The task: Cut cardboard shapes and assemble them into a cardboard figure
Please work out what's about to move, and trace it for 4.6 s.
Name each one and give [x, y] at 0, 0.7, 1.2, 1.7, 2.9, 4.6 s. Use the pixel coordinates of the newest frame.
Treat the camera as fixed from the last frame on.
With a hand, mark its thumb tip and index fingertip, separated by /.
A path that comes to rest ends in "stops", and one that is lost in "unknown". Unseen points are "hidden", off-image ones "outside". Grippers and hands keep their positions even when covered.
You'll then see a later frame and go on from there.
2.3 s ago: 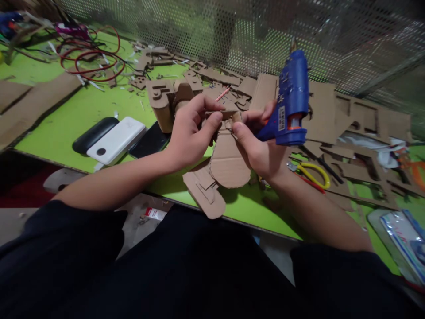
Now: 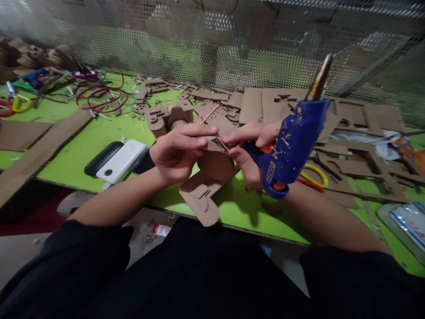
blue hot glue gun: [294, 142] [282, 152] [275, 147] [277, 148] [290, 129] hidden
teardrop cardboard piece with box base: [215, 161] [217, 160] [217, 160] [216, 161] [220, 148] [230, 113]
left hand: [203, 154]/[205, 146] [206, 153]/[205, 135] [201, 147]/[205, 132] [206, 151]/[210, 131] [212, 167]/[214, 152] [206, 116]/[196, 118]
right hand: [224, 151]/[226, 142] [223, 153]/[218, 140] [223, 148]/[232, 134] [221, 152]/[239, 142] [221, 152]/[250, 132] unknown

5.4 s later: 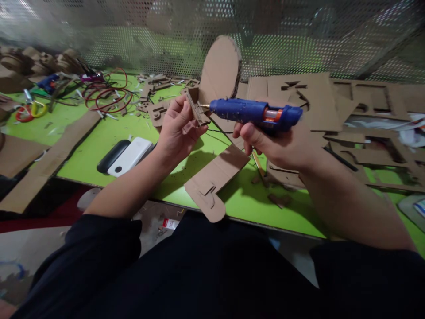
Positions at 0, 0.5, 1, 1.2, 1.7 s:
blue hot glue gun: [256, 114] [259, 127] [255, 134] stops
teardrop cardboard piece with box base: [216, 76] [217, 80] [217, 85] [217, 85] [217, 88]
left hand: [191, 98]/[190, 100] [194, 100]/[184, 103] [188, 101]/[180, 99] [192, 111]/[179, 110] [192, 107]/[175, 111]
right hand: [233, 143]/[232, 124] [228, 152]/[250, 148] [227, 155]/[251, 158] [225, 155]/[256, 160] [220, 167]/[260, 161]

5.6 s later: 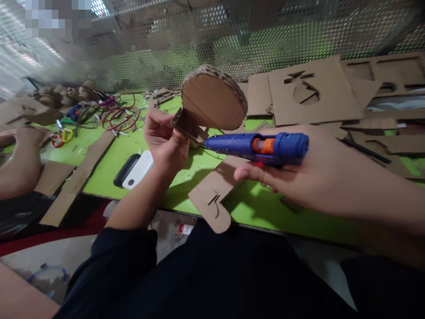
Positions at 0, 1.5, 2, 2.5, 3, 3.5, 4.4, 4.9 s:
blue hot glue gun: hidden [267, 91] [289, 115] [289, 120] [284, 121] [247, 140] [256, 166] [256, 166]
teardrop cardboard piece with box base: [211, 104] [218, 90] [240, 114] [245, 112] [242, 109] [240, 127] [246, 151] [249, 126]
left hand: [181, 126]/[168, 124] [199, 121]/[191, 108] unknown

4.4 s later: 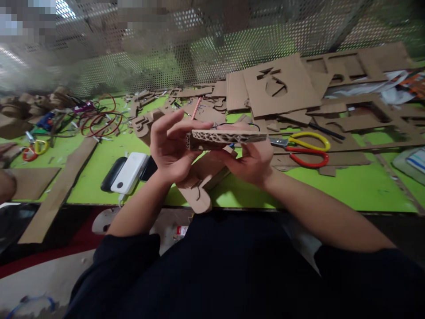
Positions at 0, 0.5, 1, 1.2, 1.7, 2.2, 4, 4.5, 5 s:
teardrop cardboard piece with box base: [224, 137] [223, 114] [216, 121] [216, 129] [219, 124] [221, 143] [221, 161] [219, 155] [209, 163]
left hand: [203, 161]/[175, 117] [197, 168]/[178, 125] [198, 163]/[186, 130] [201, 161]/[194, 132] [202, 166]/[178, 143] [207, 168]/[183, 150] [205, 168]/[192, 146] [190, 143]/[198, 138] [195, 138]/[195, 141]
right hand: [213, 154]/[213, 135] [216, 152]/[216, 136] [217, 154]/[215, 137] [217, 154]/[214, 139] [219, 153]/[216, 138] [219, 154]/[218, 144] [227, 160]/[219, 140] [224, 151]/[221, 135] [226, 153]/[215, 145]

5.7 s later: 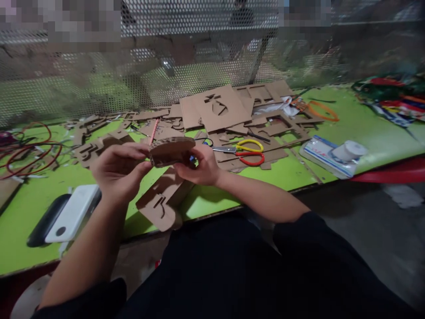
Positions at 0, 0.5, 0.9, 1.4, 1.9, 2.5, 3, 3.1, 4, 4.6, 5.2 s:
teardrop cardboard piece with box base: [171, 150] [176, 152] [175, 152] [165, 131] [159, 128] [165, 133] [165, 139] [165, 140] [165, 136] [159, 131] [161, 130]
left hand: [149, 173]/[142, 155] [170, 171]/[153, 155] [168, 170]/[147, 156] [165, 175]/[141, 162] [164, 177]/[141, 164] [166, 183]/[141, 166] [165, 184]/[144, 168] [165, 184]/[145, 171] [166, 182]/[146, 167] [168, 174]/[151, 160] [168, 179]/[153, 158]
right hand: [172, 165]/[179, 163] [179, 162]/[174, 152] [178, 165]/[174, 153] [175, 171]/[181, 156] [173, 172]/[173, 158] [177, 175]/[173, 162] [177, 175]/[173, 163] [177, 174]/[173, 163] [178, 172]/[172, 164] [175, 169]/[173, 161] [176, 170]/[174, 159]

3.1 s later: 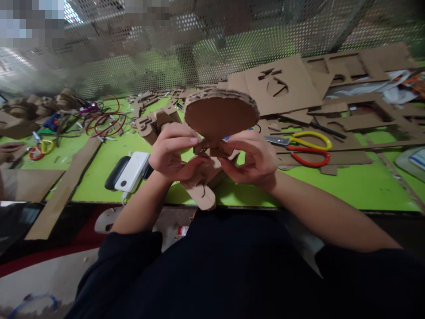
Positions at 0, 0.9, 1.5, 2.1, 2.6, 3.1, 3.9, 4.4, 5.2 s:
teardrop cardboard piece with box base: [220, 116] [220, 112] [213, 105] [215, 104] [213, 99] [213, 101] [213, 100] [220, 93] [215, 102]
left hand: [209, 165]/[195, 148] [209, 163]/[197, 143] [211, 155]/[199, 137] [211, 160]/[202, 135] [209, 154]/[201, 132] [207, 152]/[201, 135] [208, 151]/[202, 137] [164, 133]/[159, 125] [174, 155]/[160, 145]
right hand: [222, 157]/[229, 143] [222, 155]/[222, 145] [221, 151]/[223, 141] [222, 152]/[223, 140] [219, 153]/[220, 134] [221, 152]/[219, 135] [222, 151]/[218, 137] [222, 147]/[223, 132] [219, 152]/[219, 139]

